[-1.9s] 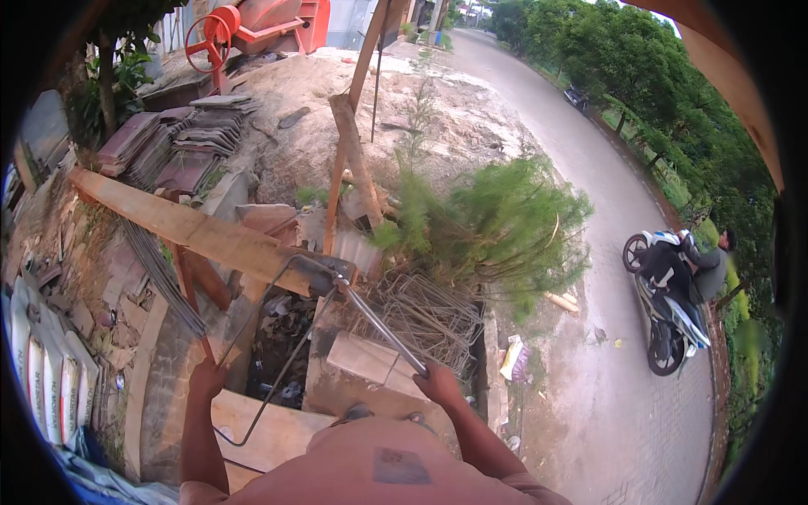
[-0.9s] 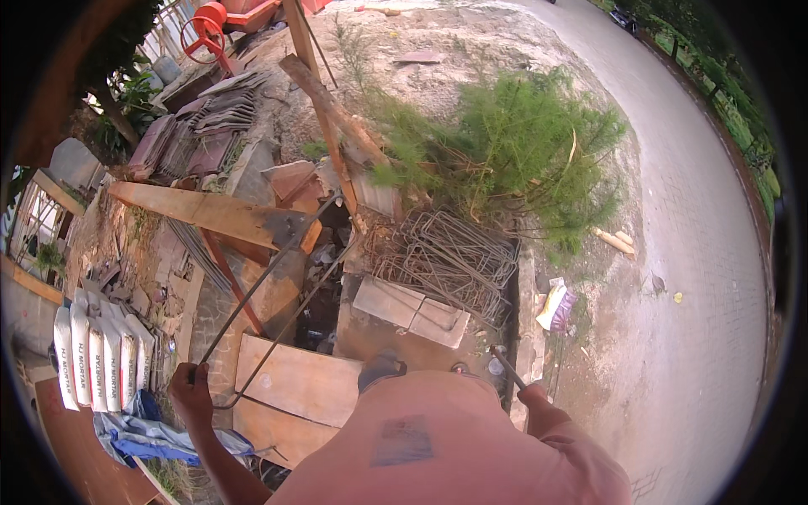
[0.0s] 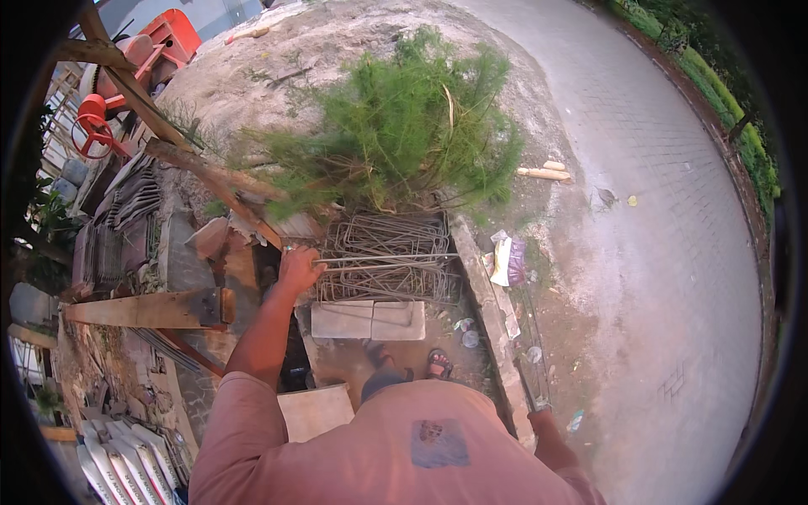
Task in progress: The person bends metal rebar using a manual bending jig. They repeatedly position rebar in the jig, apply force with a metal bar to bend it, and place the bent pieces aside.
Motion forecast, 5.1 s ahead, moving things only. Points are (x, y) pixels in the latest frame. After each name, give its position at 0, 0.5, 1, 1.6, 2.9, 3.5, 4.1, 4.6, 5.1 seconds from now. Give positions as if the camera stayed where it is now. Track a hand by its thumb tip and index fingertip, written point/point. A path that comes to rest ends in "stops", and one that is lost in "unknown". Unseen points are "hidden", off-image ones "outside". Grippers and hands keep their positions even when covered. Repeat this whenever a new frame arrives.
shiny metal bending bar: (525, 386) (501, 356) (434, 303) (262, 358) (152, 301) (153, 294) (152, 294) (152, 295) hidden
left hand: (325, 267)/(315, 256) (347, 383)/(329, 368) (325, 429)/(308, 432) (322, 467)/(312, 473) (373, 463)/(378, 475) (349, 458)/(352, 468) (366, 468)/(369, 478) (365, 460)/(368, 468) (363, 460)/(366, 467)
right hand: (529, 414)/(533, 420) (510, 378)/(517, 380) (452, 314)/(458, 307) (295, 356)/(308, 352) (184, 315)/(170, 296) (179, 313)/(165, 294) stops

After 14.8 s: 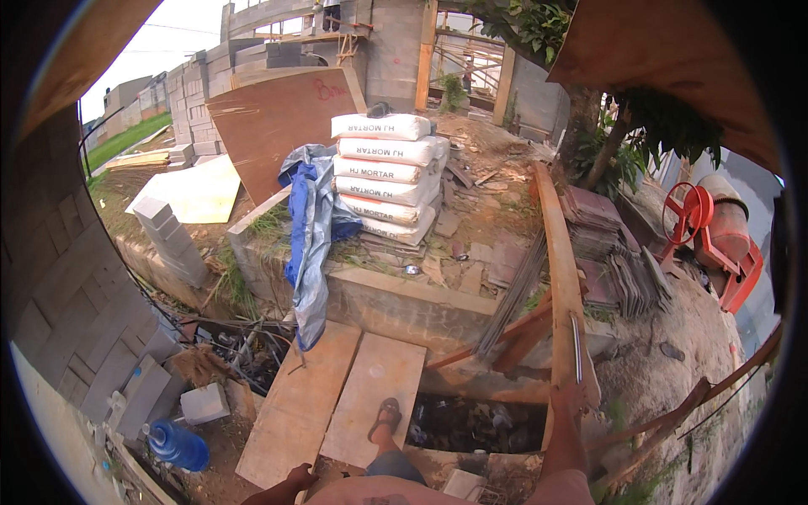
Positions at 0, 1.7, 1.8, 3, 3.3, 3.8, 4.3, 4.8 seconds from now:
left hand: (320, 478)/(308, 467) (319, 480)/(307, 469) (319, 481)/(307, 469) (319, 478)/(307, 465) (318, 476)/(306, 464) (320, 473)/(310, 461) (329, 470)/(320, 459) (401, 427)/(394, 418)

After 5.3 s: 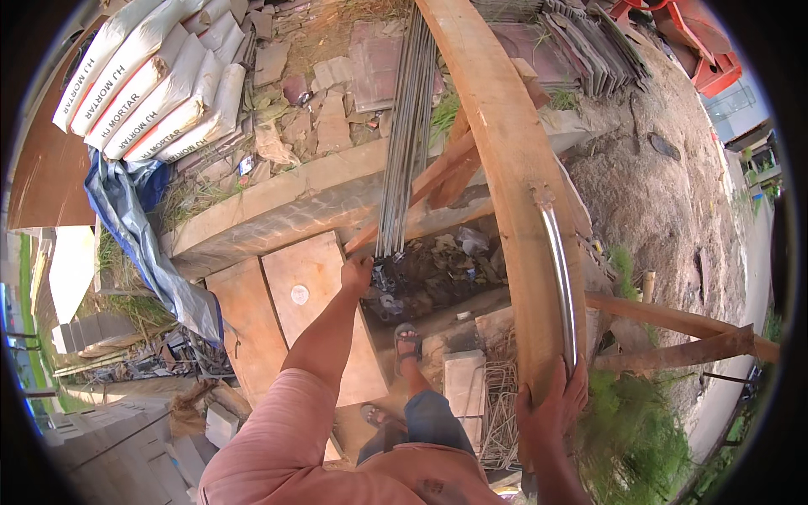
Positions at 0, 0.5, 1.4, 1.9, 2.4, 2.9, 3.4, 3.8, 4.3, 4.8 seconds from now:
shiny metal bending bar: (561, 280) (564, 293) (556, 282) (565, 269) (546, 268) (530, 325) (538, 496) outside (558, 465) (541, 473)
straight rebar rod: hidden (400, 126) (365, 276) (358, 345) (311, 422) (356, 455) outside (540, 472) (548, 467) (548, 467)
left hand: (371, 259)/(368, 258) (384, 217)/(376, 220) (357, 364)/(361, 370) (350, 380)/(363, 387) (313, 460)/(315, 458) (346, 484)/(352, 482) outside (529, 492)/(528, 493) (494, 499)/(488, 484) (482, 452)/(481, 434)
right hand: (529, 392)/(564, 357) (528, 399)/(565, 364) (524, 378)/(560, 346) (532, 333)/(569, 307) (524, 325)/(563, 307) (500, 373)/(510, 354) outside outside (531, 496)/(538, 489) (522, 498)/(534, 495)

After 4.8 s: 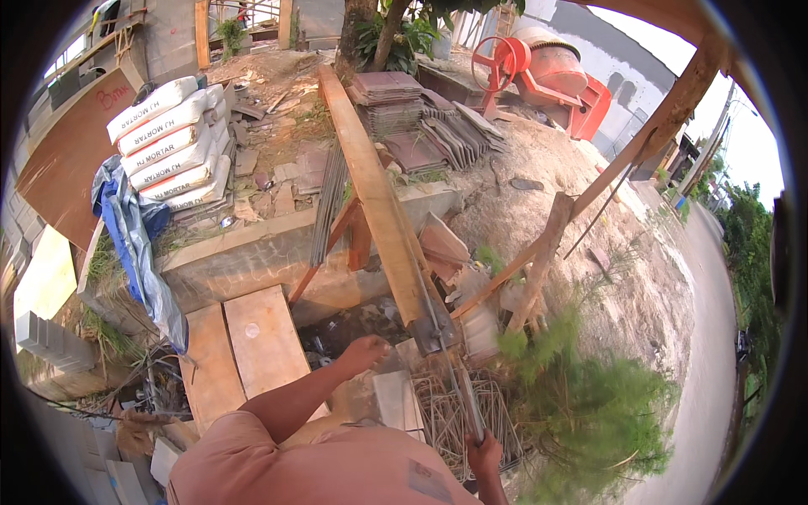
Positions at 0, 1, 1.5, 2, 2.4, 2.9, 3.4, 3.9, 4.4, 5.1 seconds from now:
shiny metal bending bar: (471, 404) (501, 501) (495, 497) (491, 497) (500, 438) (506, 407) (515, 370) (504, 366) (501, 353) (492, 331)
straight rebar rod: (442, 338) (439, 341) (440, 345) (440, 349) (443, 355) (446, 362) (444, 366) (442, 367) (438, 360) (436, 366)
left hand: (386, 348)/(386, 346) (436, 281)/(421, 260) stops
right hand: (467, 439)/(481, 437) outside outside outside (493, 473)/(503, 479) (514, 420)/(524, 420) (531, 373)/(534, 369) (531, 365)/(532, 360) (532, 354)/(538, 351) (530, 339)/(536, 333)

